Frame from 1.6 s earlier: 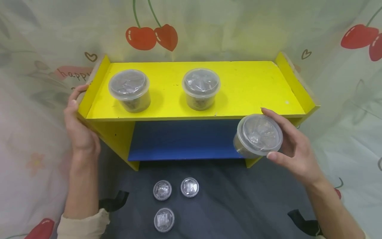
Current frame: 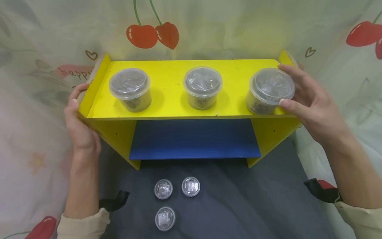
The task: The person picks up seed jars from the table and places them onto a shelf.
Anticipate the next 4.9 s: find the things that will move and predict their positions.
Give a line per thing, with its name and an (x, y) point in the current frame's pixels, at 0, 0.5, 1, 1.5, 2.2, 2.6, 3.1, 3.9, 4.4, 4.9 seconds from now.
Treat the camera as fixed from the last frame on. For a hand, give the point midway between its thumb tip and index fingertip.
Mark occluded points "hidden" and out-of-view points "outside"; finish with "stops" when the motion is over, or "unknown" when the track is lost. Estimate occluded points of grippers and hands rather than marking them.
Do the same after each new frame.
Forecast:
left hand: (87, 92) (87, 92) (87, 92) (87, 92) (97, 125) (104, 139) (113, 154) (152, 183) (163, 195) (168, 204)
right hand: (276, 88) (274, 83) (274, 84) (282, 82) (299, 82) (301, 82) (303, 85) (305, 88) stops

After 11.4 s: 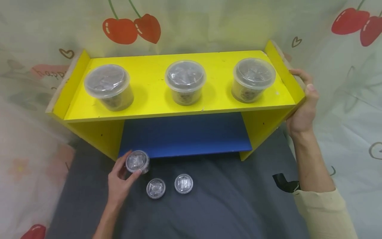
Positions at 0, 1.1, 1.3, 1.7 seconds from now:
small clear lidded seed jar: (138, 162) (135, 149) (136, 148) (138, 146)
left hand: (138, 160) (135, 148) stops

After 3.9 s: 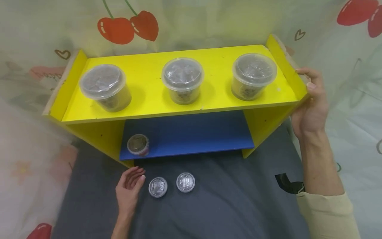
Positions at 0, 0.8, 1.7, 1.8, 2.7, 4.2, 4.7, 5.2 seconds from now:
small clear lidded seed jar: (158, 187) (158, 187) (158, 187) (158, 187) (158, 186) (160, 179) (161, 178) (161, 174)
left hand: (143, 170) (151, 179) (157, 182) (157, 182) (160, 182) (161, 175) (162, 174) (162, 171)

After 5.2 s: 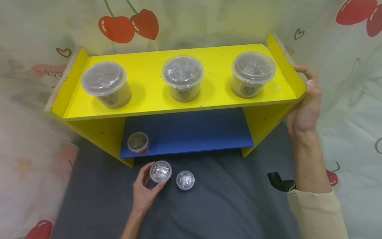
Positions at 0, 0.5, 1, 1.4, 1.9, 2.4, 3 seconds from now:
small clear lidded seed jar: (161, 172) (164, 165) (167, 158) (169, 152) (170, 145) (174, 141) (174, 140)
left hand: (161, 169) (164, 163) (167, 157) (169, 151) (170, 145) (172, 141) (172, 138)

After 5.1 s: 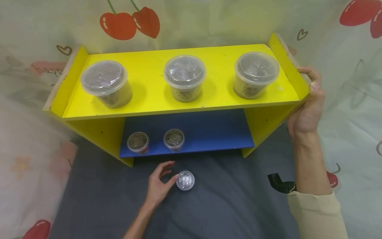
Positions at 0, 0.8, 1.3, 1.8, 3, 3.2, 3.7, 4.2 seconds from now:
small clear lidded seed jar: (185, 181) (185, 181) (186, 180) (186, 181) (189, 178) (189, 177) (193, 174) (199, 168)
left hand: (176, 166) (182, 174) (186, 177) (188, 178) (190, 175) (192, 174) (194, 171) (199, 166)

